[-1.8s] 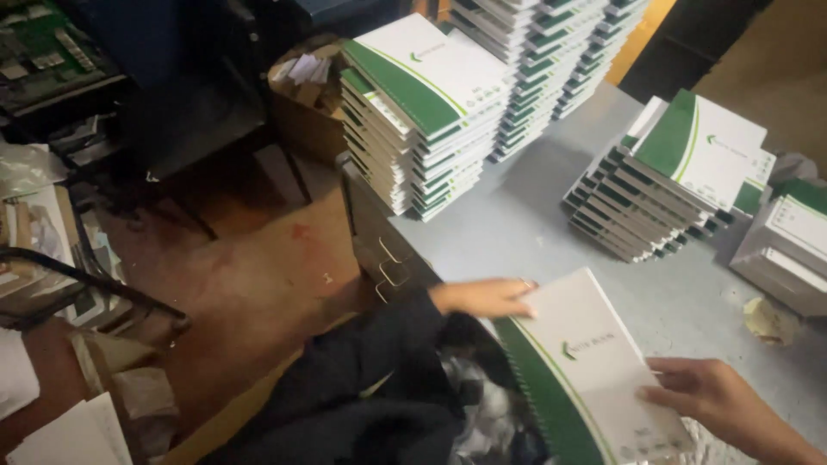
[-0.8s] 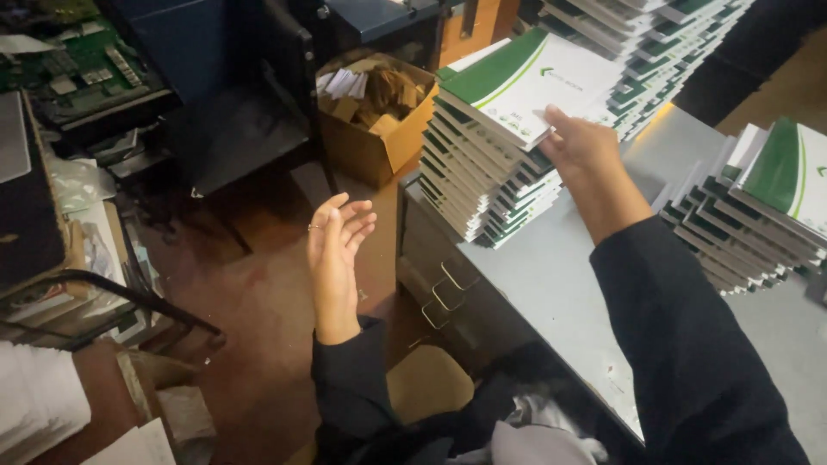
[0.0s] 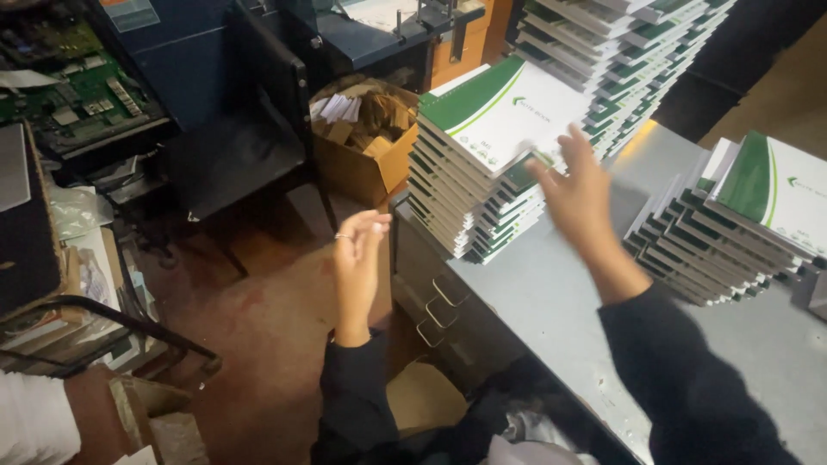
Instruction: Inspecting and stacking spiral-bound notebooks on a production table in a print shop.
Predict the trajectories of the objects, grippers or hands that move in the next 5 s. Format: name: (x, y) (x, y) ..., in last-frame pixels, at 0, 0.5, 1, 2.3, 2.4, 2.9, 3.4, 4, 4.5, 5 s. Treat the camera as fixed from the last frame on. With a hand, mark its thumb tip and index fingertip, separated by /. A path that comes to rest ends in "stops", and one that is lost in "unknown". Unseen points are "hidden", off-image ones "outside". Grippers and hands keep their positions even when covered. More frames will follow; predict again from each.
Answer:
green and white front cover: (778, 189) (778, 189) (778, 189) (782, 198) (784, 204) outside outside (721, 428) (623, 395) (614, 390)
left hand: (379, 225)/(376, 213) (495, 189)/(476, 178) (495, 185)/(477, 170) (581, 311)/(589, 325) (585, 318)/(593, 333) outside/(704, 448) outside/(689, 457) (681, 402)/(676, 407) (647, 407)/(627, 375) outside
right hand: (530, 163)/(575, 129) (507, 188)/(520, 161) (509, 185)/(520, 160) (790, 240)/(782, 249) (796, 250)/(785, 258) outside outside outside outside outside

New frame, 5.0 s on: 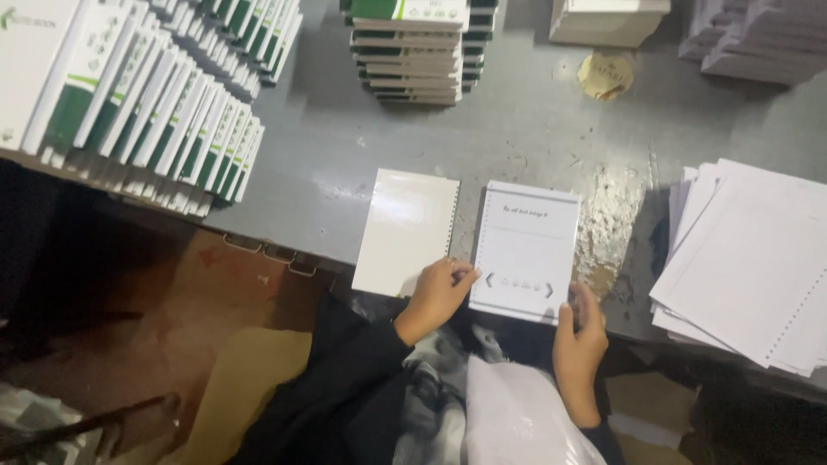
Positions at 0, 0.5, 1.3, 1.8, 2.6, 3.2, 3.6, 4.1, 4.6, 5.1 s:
block of punched notebook pages: (526, 251) (520, 268) (560, 269) (514, 303) (534, 269) (507, 265) (526, 274) (509, 254) (517, 276) (517, 277)
left hand: (477, 272)/(475, 274) (476, 295)/(458, 276) (484, 285)/(496, 270) (463, 286)/(457, 268) (463, 256)/(466, 240) (460, 256)/(461, 231) (474, 252)/(501, 247) (471, 265)/(456, 242) (480, 274)/(465, 250) (527, 259)/(530, 251)
right hand: (568, 310)/(577, 286) (558, 335)/(574, 311) (569, 356)/(575, 339) (563, 367)/(551, 353) (571, 313)/(578, 310) (557, 307)/(546, 287) (552, 293)/(556, 280) (534, 287)/(545, 274) (537, 291)/(555, 280) (539, 279)/(551, 271)

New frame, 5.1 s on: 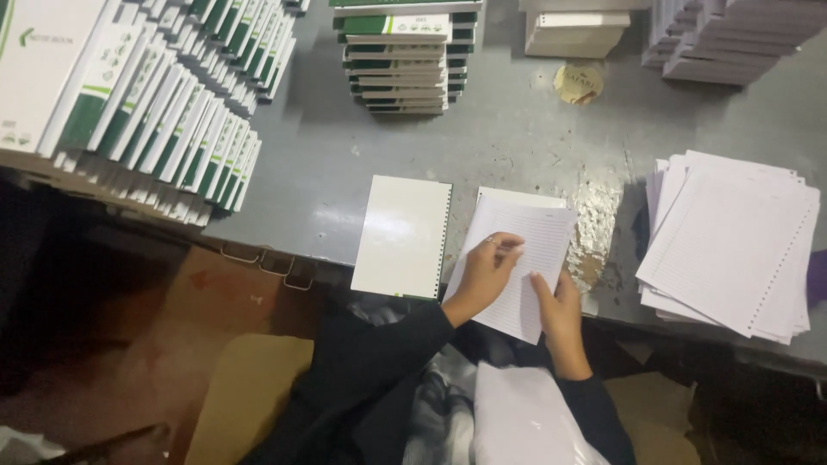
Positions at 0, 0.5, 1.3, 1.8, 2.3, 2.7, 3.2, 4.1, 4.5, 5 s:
left hand: (519, 247)/(521, 240) (505, 241)/(518, 257) (521, 246)/(525, 250) (506, 241)/(521, 243) (520, 249)/(521, 248) (513, 245)/(515, 231) (521, 251)/(519, 236) (517, 246)/(517, 226) (521, 251)/(522, 242) (519, 248)/(523, 242)
right hand: (532, 266)/(543, 259) (522, 265)/(542, 234) (511, 272)/(546, 233) stops

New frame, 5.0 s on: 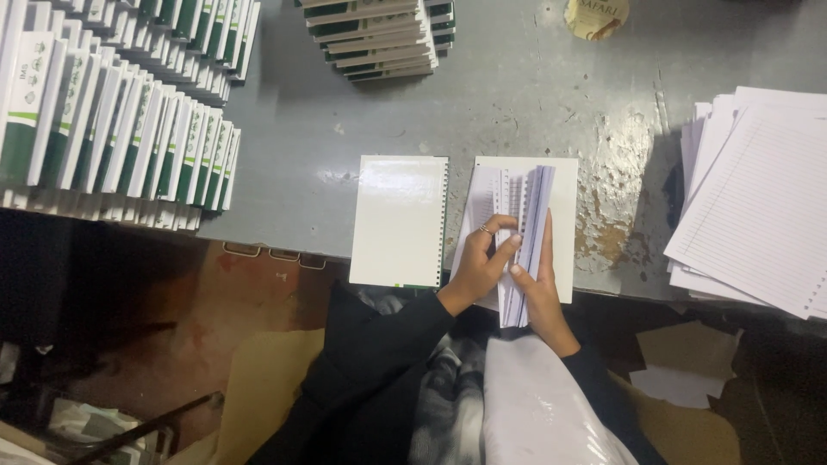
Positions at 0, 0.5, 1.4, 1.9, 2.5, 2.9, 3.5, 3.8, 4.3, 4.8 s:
left hand: (520, 237)/(525, 229) (521, 237)/(525, 229) (507, 233)/(522, 232) (525, 238)/(524, 232) (524, 239)/(523, 233) (523, 238)/(523, 233) (523, 238)/(523, 233) (522, 238)/(522, 233) (496, 228)/(499, 231) (498, 230)/(501, 230)
right hand: (507, 263)/(549, 211) (508, 264)/(551, 212) (505, 263)/(549, 211) (508, 263)/(549, 212) (509, 262)/(551, 211) (507, 264)/(550, 211) (508, 263)/(550, 211) (507, 263)/(548, 211) (531, 277)/(572, 221) (544, 317)/(563, 284)

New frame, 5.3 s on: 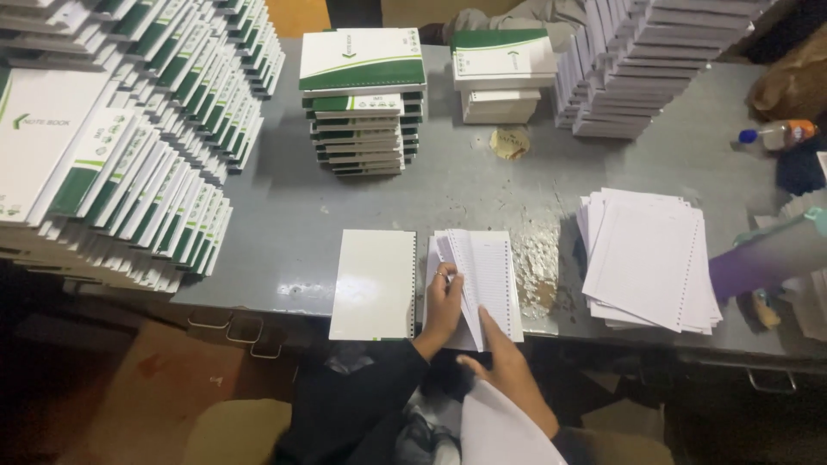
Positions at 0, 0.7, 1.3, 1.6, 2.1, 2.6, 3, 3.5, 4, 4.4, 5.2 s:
block of punched notebook pages: (481, 287) (465, 285) (470, 291) (477, 285) (482, 293) (480, 288) (528, 266) (554, 260) (500, 272) (492, 270) (492, 289)
white punched back cover: (514, 297) (514, 297) (514, 297) (514, 297) (514, 297) (497, 288) (480, 278) (463, 279) (467, 241) stops
thin bunch of lined sheets: (463, 287) (648, 257) (626, 268) (626, 268) (639, 263) (640, 252) stops
left hand: (459, 276)/(463, 276) (432, 349)/(432, 369) (450, 334)/(452, 345) (458, 307)/(467, 322) (463, 315)/(450, 305) (456, 311)/(458, 307) (437, 307)/(469, 269) (487, 329)/(464, 289) (401, 236)/(448, 250) (440, 270)/(433, 248) (433, 272)/(435, 255)
right hand: (460, 362)/(480, 309) (671, 310)/(700, 289) (479, 351)/(467, 316) (501, 335)/(479, 313) (561, 295)/(589, 266) (506, 324)/(526, 285) (562, 316)/(562, 287) (586, 290)/(590, 271) (535, 293)/(538, 270) (533, 294)/(536, 284) (528, 302)/(539, 276)

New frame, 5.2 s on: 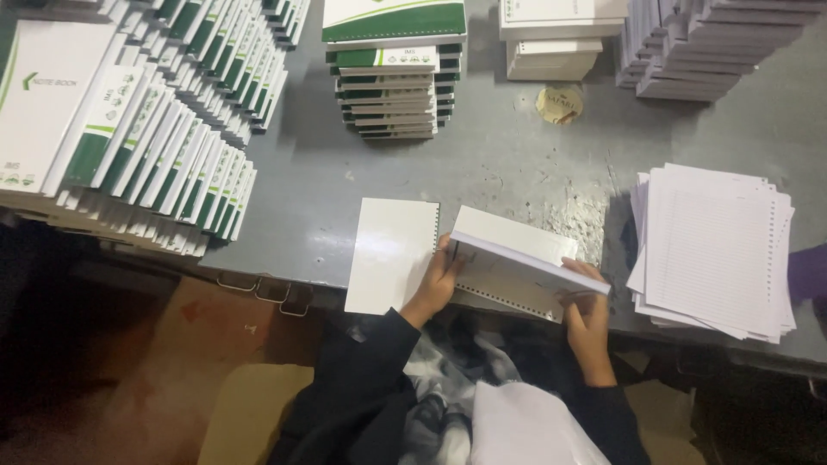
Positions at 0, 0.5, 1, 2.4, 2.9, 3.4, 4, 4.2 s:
block of punched notebook pages: (527, 274) (526, 273) (525, 268) (510, 260) stops
left hand: (463, 253)/(467, 234) (462, 253)/(464, 233) (454, 253)/(455, 240) (449, 258)/(445, 248) (453, 258)/(447, 247) (449, 257)/(448, 245) (440, 318)/(414, 243) (380, 319)/(375, 264)
right hand: (567, 291)/(582, 264) (575, 289)/(572, 270) (576, 296)/(579, 286) (563, 297)/(569, 292) (566, 302)/(570, 293) (565, 299)/(569, 295) (569, 300)/(584, 287) (548, 305)/(554, 286)

